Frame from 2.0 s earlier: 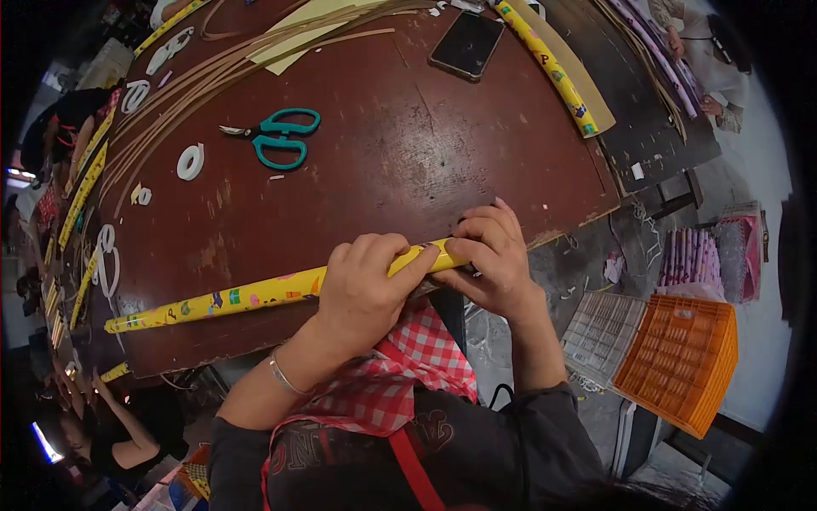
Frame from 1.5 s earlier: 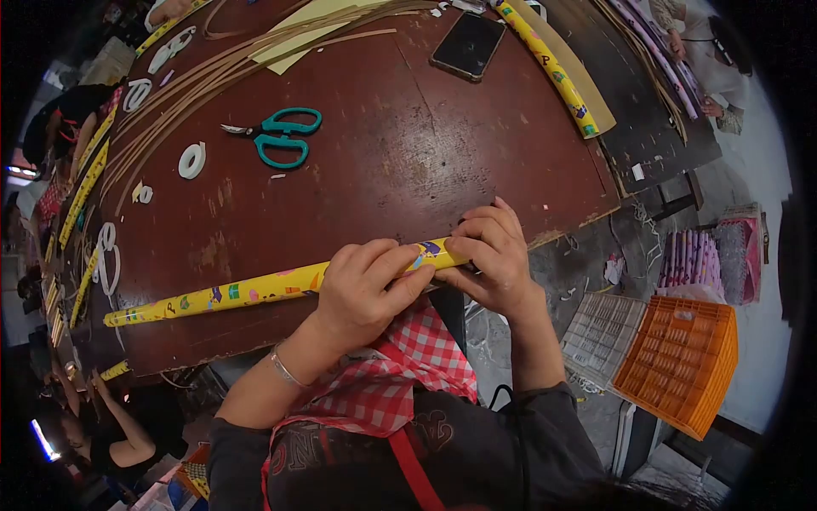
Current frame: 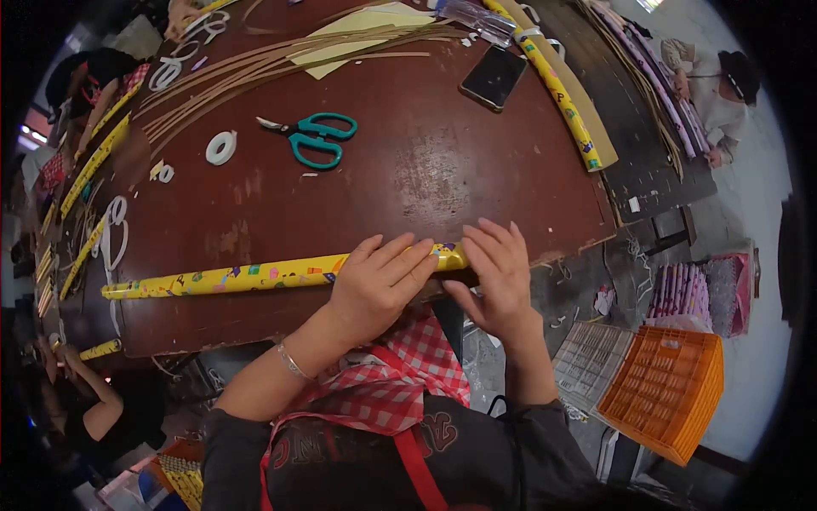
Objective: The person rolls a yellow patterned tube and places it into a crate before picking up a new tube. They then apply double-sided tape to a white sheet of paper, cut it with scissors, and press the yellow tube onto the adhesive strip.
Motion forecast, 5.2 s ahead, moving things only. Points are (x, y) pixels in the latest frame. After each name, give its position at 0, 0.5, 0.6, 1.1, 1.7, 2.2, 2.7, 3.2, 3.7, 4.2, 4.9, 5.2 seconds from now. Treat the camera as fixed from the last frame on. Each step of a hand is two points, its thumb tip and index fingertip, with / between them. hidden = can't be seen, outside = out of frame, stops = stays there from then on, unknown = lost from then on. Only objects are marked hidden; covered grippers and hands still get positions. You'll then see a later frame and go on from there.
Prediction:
yellow patterned tube: (304, 272) (239, 273) (226, 271) (208, 279) (244, 299) (260, 301) (201, 396) (182, 422) (174, 476) (211, 498) (219, 489) (221, 493)
left hand: (415, 282)/(430, 256) (319, 284)/(321, 261) (281, 287)/(277, 266) (215, 296)/(199, 277) (213, 327)/(191, 305) (145, 368)/(128, 357) (234, 408)/(225, 363) (173, 426)/(170, 412) (155, 485)/(155, 472) (198, 509)/(200, 501) (209, 510)/(210, 504) outside
right hand: (448, 284)/(464, 241) (445, 261)/(435, 240) (448, 259)/(437, 236) (417, 261)/(402, 232) (369, 279)/(348, 255) (354, 288)/(333, 267) (232, 386)/(200, 373) (266, 380)/(232, 364) (269, 414)/(243, 397) (265, 425)/(249, 414) (252, 395)/(238, 384) (259, 399)/(243, 396)

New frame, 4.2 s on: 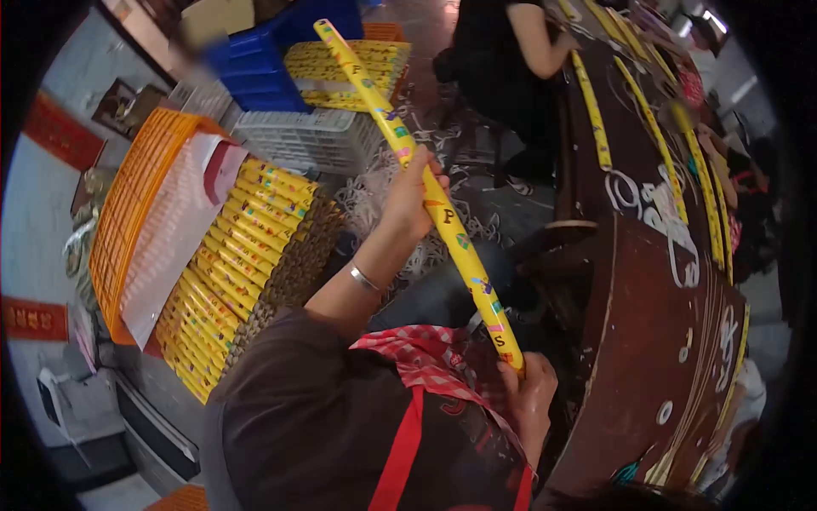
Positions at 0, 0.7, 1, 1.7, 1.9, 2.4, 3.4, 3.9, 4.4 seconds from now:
yellow patterned tube: (430, 192) (410, 178) (402, 177) (336, 277) (316, 288) (295, 282) (267, 273) (245, 275) (239, 295)
left hand: (419, 146)/(428, 160) (410, 164)/(417, 172) (408, 169)/(407, 179) (328, 257)/(346, 269) (307, 268)/(324, 280) (247, 278)/(265, 281) (147, 273)/(153, 263) (247, 263)/(230, 254) (207, 256)/(198, 247)
right hand: (499, 366)/(519, 360) (513, 339)/(531, 333) (504, 339)/(516, 325) (501, 316)/(512, 302) (480, 312)/(484, 292) (455, 310)/(461, 287) (397, 314)/(392, 292) (362, 320)/(355, 297) (401, 321)/(402, 302)

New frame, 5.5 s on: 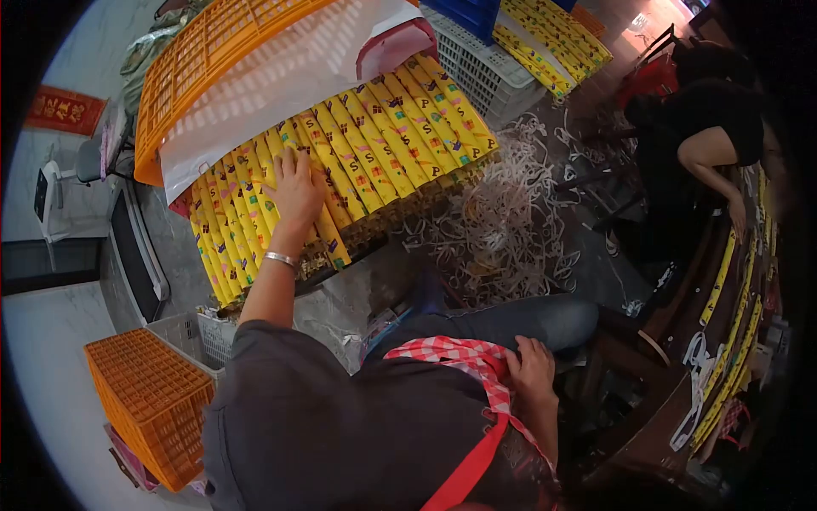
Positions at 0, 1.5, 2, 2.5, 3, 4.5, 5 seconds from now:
yellow patterned tube: (304, 176) (318, 143) hidden hidden hidden hidden hidden
yellow patterned tube with loose white flap: (526, 57) (526, 57) (526, 57) (526, 57) (526, 44) (758, 196) hidden
left hand: (314, 174)/(301, 152) (353, 143)/(336, 122) (574, 206)/(575, 199) (592, 173)/(591, 173) (547, 84)/(549, 79) (762, 200)/(765, 183) unknown
right hand: (508, 353)/(518, 338) (661, 375)/(680, 365) (664, 387)/(686, 371) (669, 384)/(686, 371) (685, 318)/(695, 307) (676, 365)/(686, 363) (643, 444)/(677, 461)

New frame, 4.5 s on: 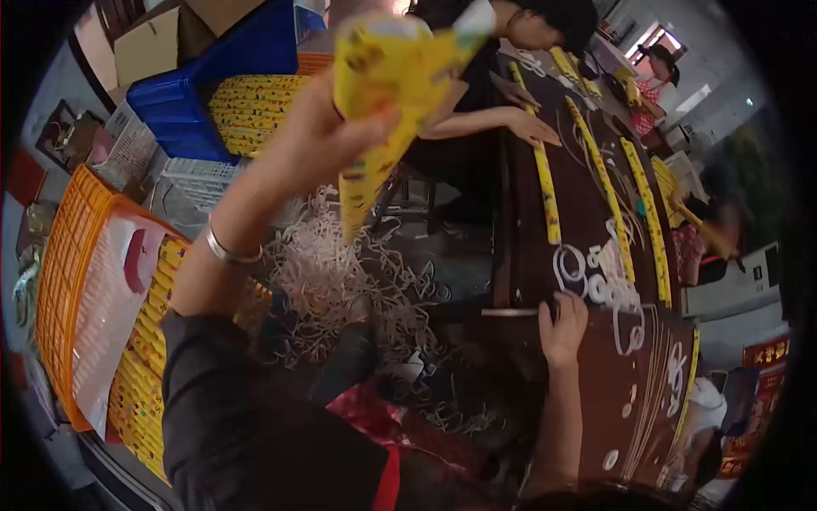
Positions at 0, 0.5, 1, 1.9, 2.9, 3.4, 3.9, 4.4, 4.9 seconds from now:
yellow patterned tube with loose white flap: (380, 128) (571, 485) outside outside outside outside (690, 476) hidden outside
right hand: (544, 306)/(555, 294) (518, 434)/(571, 432) (520, 497)/(555, 506) outside outside outside outside outside outside

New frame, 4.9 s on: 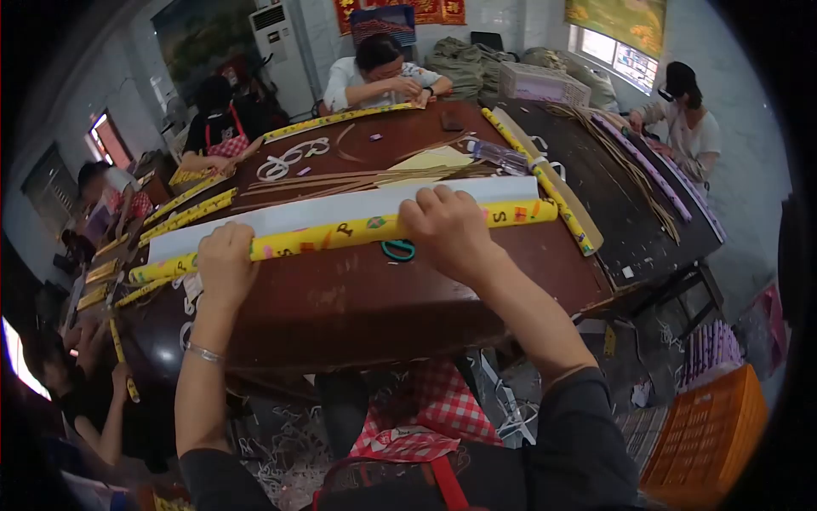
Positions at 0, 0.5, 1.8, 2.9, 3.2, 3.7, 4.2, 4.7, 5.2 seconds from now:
yellow patterned tube with loose white flap: (345, 233) (315, 253) (281, 261) (387, 200) (399, 193) (299, 250) (291, 260) (308, 283) (376, 319)
left hand: (257, 245)/(253, 242) (279, 251)/(278, 248) (217, 271)/(209, 263) (353, 230)/(350, 207) (194, 330)/(153, 308) (175, 321)/(154, 290) (178, 323)/(157, 297) (247, 329)/(235, 295) (271, 337)/(273, 319)
right hand: (414, 223)/(418, 218) (429, 248)/(432, 238) (299, 277)/(308, 261) (472, 185)/(470, 167) (466, 193)/(464, 175) (440, 204)/(430, 186) (423, 214)/(412, 197) (380, 250)/(377, 248) (409, 323)/(416, 309)

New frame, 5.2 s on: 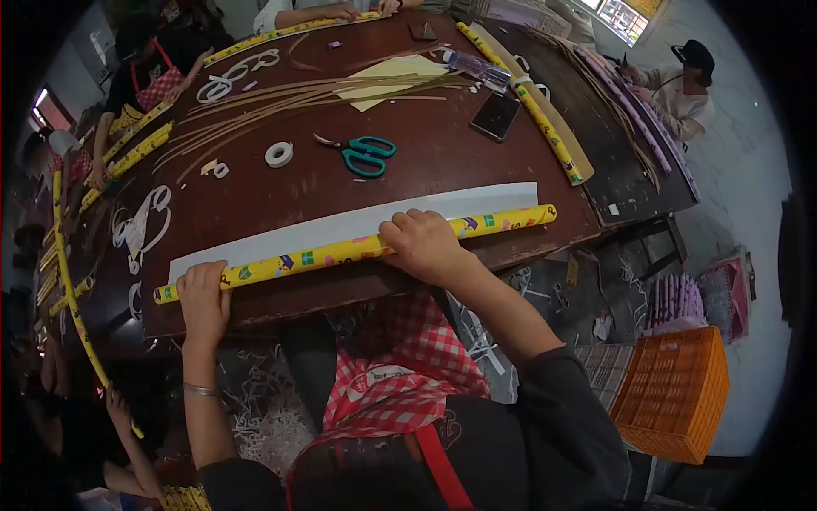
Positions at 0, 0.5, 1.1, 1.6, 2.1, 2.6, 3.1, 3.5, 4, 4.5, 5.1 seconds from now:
yellow patterned tube with loose white flap: (345, 252) (363, 250) (373, 254) (339, 255) (344, 240) (355, 249) (342, 255) (353, 252) (395, 256) (409, 254) (409, 254)
white double-sided tape roll: (278, 155) (278, 155) (278, 155) (278, 155) (278, 155) (278, 155) (278, 155) (283, 152) (415, 194) (427, 202) (427, 211)
left hand: (223, 288)/(222, 266) (252, 289)/(245, 265) (316, 280)/(305, 256) (321, 275)/(306, 254) (306, 259)/(292, 240) (301, 269)/(288, 247) (298, 279)/(286, 257) (292, 160)/(278, 154) (405, 200)/(419, 198) (425, 219)/(429, 219) (428, 228)/(421, 225)
right hand: (384, 254)/(394, 238) (373, 265)/(386, 242) (484, 246)/(508, 224) (481, 244)/(502, 219) (474, 226)/(489, 214) (473, 239)/(493, 221) (405, 249)/(406, 235) (406, 252)/(408, 235) (408, 264)/(415, 249) (456, 221)/(460, 209) (455, 214)/(457, 209)

